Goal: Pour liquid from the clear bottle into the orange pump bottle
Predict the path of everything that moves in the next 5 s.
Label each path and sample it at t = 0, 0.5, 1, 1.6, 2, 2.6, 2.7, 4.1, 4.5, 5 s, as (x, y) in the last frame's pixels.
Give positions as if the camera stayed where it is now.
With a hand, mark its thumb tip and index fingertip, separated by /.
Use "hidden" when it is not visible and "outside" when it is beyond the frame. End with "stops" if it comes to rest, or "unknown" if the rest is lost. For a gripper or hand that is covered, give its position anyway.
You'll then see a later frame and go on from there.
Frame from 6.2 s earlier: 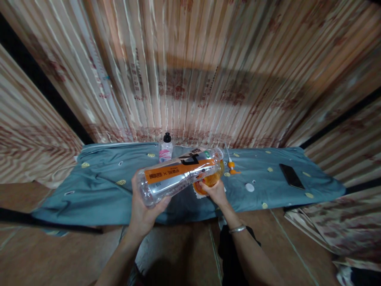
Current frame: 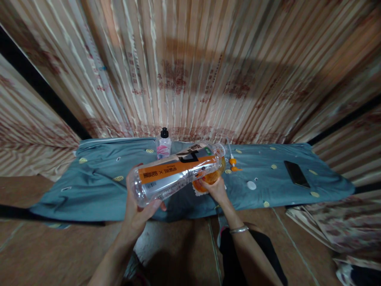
left hand: (159, 195)/(145, 166) (162, 196)/(143, 167) (164, 196)/(144, 164) (165, 195)/(145, 166) (165, 194)/(143, 163) (166, 193)/(141, 164) (166, 193)/(144, 168) (165, 194)/(142, 169) (164, 195)/(141, 172) (163, 195)/(143, 175)

